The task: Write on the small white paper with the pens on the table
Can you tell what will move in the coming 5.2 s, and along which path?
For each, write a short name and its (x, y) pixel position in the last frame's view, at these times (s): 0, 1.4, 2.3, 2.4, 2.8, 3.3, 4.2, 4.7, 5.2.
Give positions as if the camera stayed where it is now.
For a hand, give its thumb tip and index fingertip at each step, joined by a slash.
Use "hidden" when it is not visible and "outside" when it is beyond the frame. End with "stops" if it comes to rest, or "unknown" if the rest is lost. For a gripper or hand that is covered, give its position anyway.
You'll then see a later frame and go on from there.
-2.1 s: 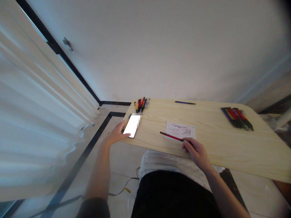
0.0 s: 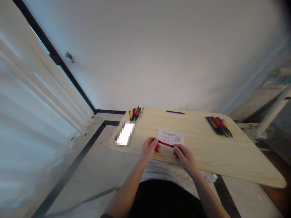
left hand: (157, 140)/(158, 141) (155, 142)/(157, 145) (123, 146)/(122, 144) (123, 146)/(122, 143) (123, 142)/(120, 137) (128, 140)/(126, 135) (152, 141)/(154, 149) (150, 142)/(152, 150) (153, 141)/(154, 149)
right hand: (176, 148)/(173, 148) (175, 149)/(176, 157) (177, 148)/(176, 156) (177, 148)/(176, 156) (177, 148)/(176, 156) (177, 148)/(176, 156) (177, 148)/(176, 156) (177, 148)/(176, 156) (178, 146)/(176, 154)

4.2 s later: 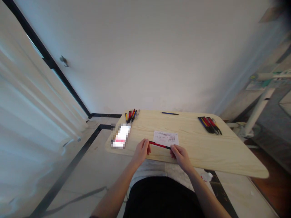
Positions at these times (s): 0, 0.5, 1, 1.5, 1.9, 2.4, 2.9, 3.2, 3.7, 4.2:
left hand: (148, 141)/(150, 148) (146, 142)/(148, 150) (149, 141)/(150, 149) (154, 140)/(155, 146) (158, 137)/(159, 146) (158, 139)/(160, 148) (160, 141)/(161, 149) (159, 140)/(160, 148) (157, 138)/(155, 137) (156, 138)/(154, 135)
right hand: (172, 146)/(171, 155) (172, 146)/(171, 154) (173, 145)/(171, 152) (173, 145)/(172, 152) (171, 147)/(169, 147) (172, 146)/(171, 150) (173, 145)/(174, 153) (172, 145)/(171, 152) (170, 147)/(168, 148) (171, 147)/(170, 151)

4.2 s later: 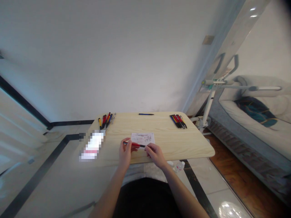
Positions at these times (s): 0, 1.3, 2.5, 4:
red and black pen: (136, 145) (136, 144) (136, 143) (125, 144)
left hand: (131, 142)/(130, 139) (131, 142)/(129, 139) (130, 142)/(126, 136) (113, 135)/(119, 139)

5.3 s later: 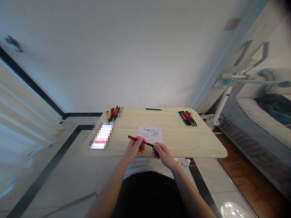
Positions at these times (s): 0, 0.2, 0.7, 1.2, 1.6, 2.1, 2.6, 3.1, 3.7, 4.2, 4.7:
red and black pen: (141, 141) (141, 143) (141, 141) (142, 141) (141, 140) (141, 139) (142, 134) (141, 134) (140, 133) stops
left hand: (141, 138)/(144, 143) (143, 139)/(141, 149) (142, 136)/(140, 146) (142, 136)/(140, 147) (141, 136)/(140, 148) (142, 135)/(141, 146) (142, 131)/(143, 140) (141, 130)/(142, 140) (140, 129)/(142, 137) (139, 129)/(145, 131) (139, 129)/(144, 132)
right hand: (155, 144)/(154, 154) (154, 144)/(155, 155) (152, 143)/(154, 152) (152, 145)/(150, 146) (153, 143)/(151, 145) (152, 140)/(150, 144) (153, 133)/(151, 136) (150, 135)/(149, 134) (150, 133)/(149, 133) stops

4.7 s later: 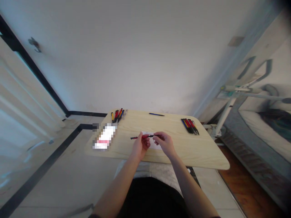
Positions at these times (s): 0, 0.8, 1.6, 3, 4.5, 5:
red and black pen: (142, 137) (137, 138) (140, 138) (144, 135) (144, 131) (147, 133)
black pen grip section: hidden (158, 135) (157, 144) (158, 144) (166, 144) (166, 143)
thin pen ink refill: hidden (151, 135) (152, 138) (154, 139) (160, 136) (160, 136)
left hand: (143, 133)/(148, 136) (144, 135)/(147, 136) (146, 134)/(150, 137) (150, 133)/(151, 139) (149, 135)/(143, 136) (152, 137)/(146, 139)
right hand: (155, 137)/(154, 135) (162, 134)/(162, 134) (155, 139)/(153, 138) (154, 141)/(152, 141) (166, 141)/(164, 140) (165, 140)/(164, 140)

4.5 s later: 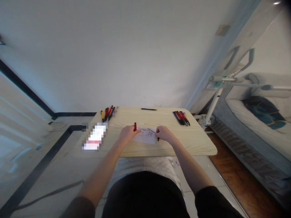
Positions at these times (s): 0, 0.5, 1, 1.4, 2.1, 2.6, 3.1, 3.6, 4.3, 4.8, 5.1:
red and black pen: (135, 127) (139, 130) (134, 124) (134, 123) (134, 124) (135, 124) (136, 125) (119, 127) (127, 134) (125, 138) (125, 137)
black pen grip section: (158, 138) (158, 137) (159, 136) (160, 135) (161, 132) (162, 131) (162, 128) (167, 138) (166, 134) stops
left hand: (141, 131)/(135, 133) (144, 133)/(138, 135) (136, 119)/(137, 127) (131, 117)/(136, 124) (132, 118)/(136, 124) (133, 118)/(138, 124) (134, 118)/(138, 125) (119, 122)/(121, 132) (132, 137)/(131, 136) stops
right hand: (158, 135)/(157, 135) (158, 134)/(156, 134) (156, 133)/(157, 133) (157, 131)/(159, 131) (159, 126)/(160, 128) (161, 125)/(161, 127) (162, 122)/(161, 125) (165, 132)/(165, 131) stops

